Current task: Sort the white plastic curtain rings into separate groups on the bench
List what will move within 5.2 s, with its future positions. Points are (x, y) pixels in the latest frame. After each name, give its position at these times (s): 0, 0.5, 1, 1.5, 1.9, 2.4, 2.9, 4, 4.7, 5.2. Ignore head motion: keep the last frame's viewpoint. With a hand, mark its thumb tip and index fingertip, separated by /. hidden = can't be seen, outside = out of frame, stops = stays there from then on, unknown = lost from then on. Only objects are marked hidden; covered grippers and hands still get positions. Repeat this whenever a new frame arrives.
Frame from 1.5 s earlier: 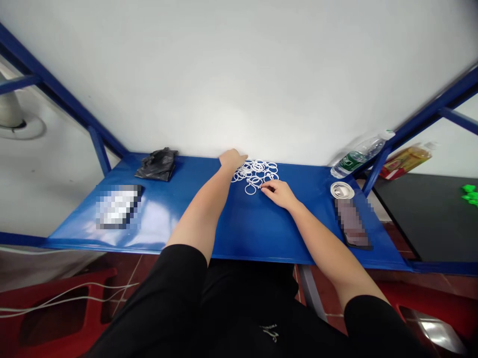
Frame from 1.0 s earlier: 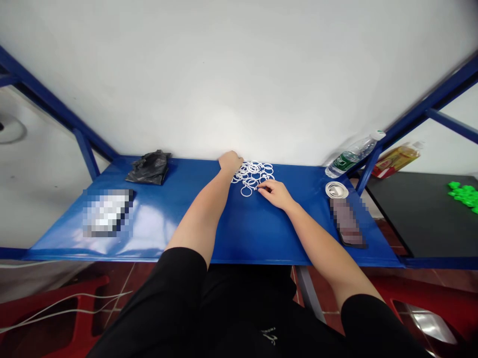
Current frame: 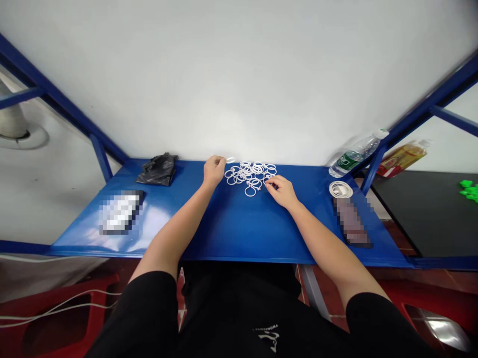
white plastic curtain ring: (229, 160) (255, 185) (259, 196) (261, 200) (260, 201) (245, 197) hidden (216, 200) stops
white plastic curtain ring: (250, 191) (250, 191) (250, 191) (250, 191) (250, 191) (250, 191) (250, 191) (250, 199) stops
left hand: (223, 159)/(225, 163) (255, 189)/(254, 190) (258, 195)/(260, 193) (260, 195)/(258, 196) (261, 196)/(257, 198) (246, 193)/(244, 195) (224, 199)/(224, 194) (250, 194)/(252, 192) (253, 196)/(255, 198) (255, 194)/(253, 197)
right hand: (266, 184)/(264, 185) (260, 192)/(256, 183) (260, 192)/(256, 192) (260, 193)/(260, 196) (259, 195)/(260, 197) (271, 182)/(270, 183) (269, 187)/(266, 182) (255, 199)/(254, 201) (256, 195)/(256, 197) (257, 195)/(255, 196)

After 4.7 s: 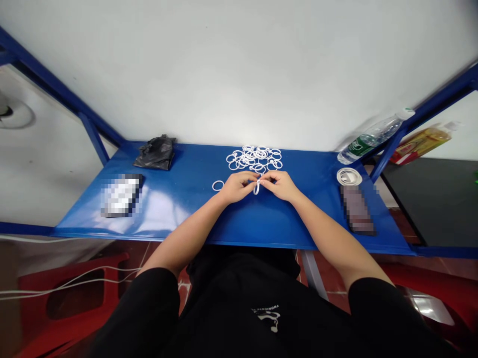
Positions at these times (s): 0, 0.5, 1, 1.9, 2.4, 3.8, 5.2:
white plastic curtain ring: (256, 188) (256, 185) (258, 188) (250, 195) (239, 200) hidden hidden
white plastic curtain ring: hidden hidden (259, 169) (259, 169) (264, 177) (263, 187) (259, 189)
left hand: (257, 182)/(258, 184) (258, 180)/(256, 183) (259, 183)/(258, 186) (250, 188)/(249, 190) (242, 190)/(236, 191) (258, 186)/(257, 188) (255, 184)/(256, 188)

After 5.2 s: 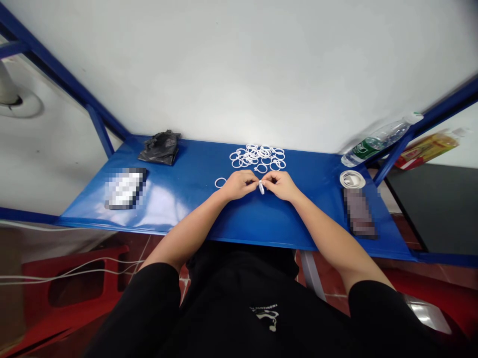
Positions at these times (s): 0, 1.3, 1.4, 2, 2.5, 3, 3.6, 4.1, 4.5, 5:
white plastic curtain ring: (261, 188) (252, 186) stops
white plastic curtain ring: (262, 168) (264, 180) (264, 181) (261, 183) (261, 183) (261, 184) (252, 181) (250, 183) hidden hidden
white plastic curtain ring: hidden hidden hidden hidden hidden (280, 164) (280, 164) (279, 165) (264, 169) (262, 180)
left hand: (257, 182)/(259, 186) (243, 180)/(244, 182) (246, 179)/(246, 181) (261, 180)/(259, 181) (261, 180)/(259, 181) (262, 180)/(258, 183) (252, 176)/(250, 176) (259, 190)/(259, 185) (258, 180)/(259, 173) (261, 180)/(260, 180)
right hand: (262, 182)/(262, 184) (264, 181)/(259, 176) (264, 181)/(259, 179) (259, 179)/(260, 179) (261, 179)/(260, 180) (260, 180)/(261, 181) (282, 165)/(279, 163) (281, 169)/(279, 169) (268, 175)/(268, 175) (263, 179)/(261, 178)

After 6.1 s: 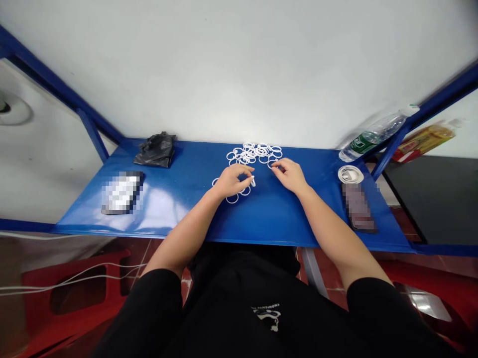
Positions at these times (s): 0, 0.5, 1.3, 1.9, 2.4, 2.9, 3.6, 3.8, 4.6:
white plastic curtain ring: (252, 182) (258, 198) (252, 196) stops
white plastic curtain ring: (273, 164) (272, 166) (271, 177) (261, 184) (262, 186) (263, 187) (266, 184) (262, 189) (263, 190)
white plastic curtain ring: hidden hidden hidden hidden (231, 156) (231, 156) (231, 157) (232, 163) (262, 177)
left hand: (252, 177)/(252, 178) (253, 183)/(255, 185) (250, 186)/(258, 188) (257, 178)/(257, 180) (259, 180)/(256, 183) (260, 180)/(257, 184) (238, 166)/(237, 165) (235, 170)/(235, 169) (259, 183)/(260, 185)
right hand: (273, 168)/(270, 167) (277, 171)/(272, 168) (271, 173)/(268, 173) (261, 180)/(258, 181) (259, 180)/(259, 182) (259, 180)/(260, 182) (264, 178)/(265, 182) (261, 181)/(258, 180) (266, 170)/(263, 170)

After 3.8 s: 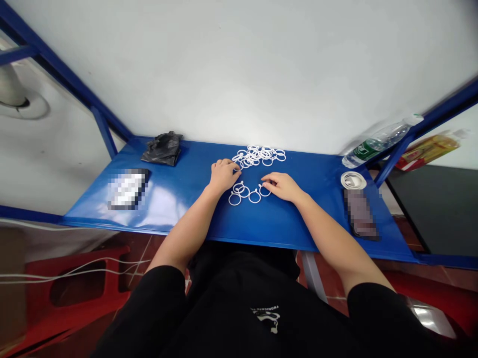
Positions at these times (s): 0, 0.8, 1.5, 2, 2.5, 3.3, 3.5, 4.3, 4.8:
white plastic curtain ring: (236, 164) (265, 180) (263, 185) (264, 178) (264, 183) (265, 182) (265, 182) hidden hidden
white plastic curtain ring: hidden (236, 159) (236, 159) (236, 159) (236, 161) (260, 174) (262, 173) (263, 183) (265, 179)
left hand: (239, 172)/(238, 171) (262, 185)/(262, 187) (262, 181)/(262, 183) (259, 175)/(259, 175) (242, 170)/(238, 166) (263, 180)/(262, 177) (263, 180)/(259, 182) (263, 179)/(263, 181) (246, 167)/(248, 163)
right hand: (264, 184)/(260, 183) (269, 172)/(265, 172) (262, 180)/(262, 179) (266, 174)/(264, 176) (263, 182)/(258, 179) (266, 175)/(266, 178) (267, 174)/(266, 173) (262, 178)/(263, 178) (265, 180)/(263, 182)

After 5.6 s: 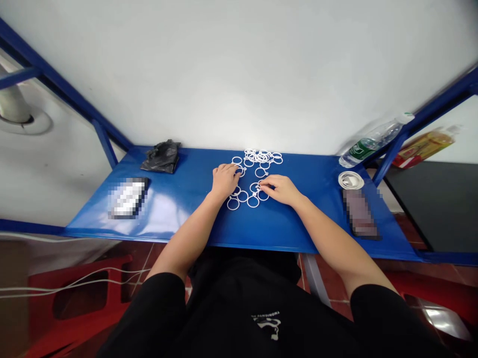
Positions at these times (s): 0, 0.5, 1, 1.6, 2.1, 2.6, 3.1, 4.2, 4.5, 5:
white plastic curtain ring: (240, 171) (253, 171) (261, 181) (260, 182) (259, 182) (256, 189) hidden hidden hidden hidden
white plastic curtain ring: (260, 172) (260, 172) (260, 172) (260, 172) (260, 172) (259, 173) (256, 178) (259, 184) stops
left hand: (240, 172)/(240, 168) (256, 179)/(255, 176) (261, 184)/(261, 184) (262, 184)/(258, 183) (259, 179)/(257, 181) (262, 190)/(262, 190) (258, 180)/(257, 178) (260, 179)/(259, 181) (260, 179)/(259, 181) (243, 174)/(241, 170)
right hand: (261, 186)/(257, 186) (262, 184)/(257, 173) (263, 181)/(258, 180) (262, 183)/(258, 184) (264, 180)/(260, 179) (267, 176)/(264, 174) (263, 179)/(260, 179) (260, 180)/(261, 181) (262, 179)/(261, 180) (261, 184)/(258, 183)

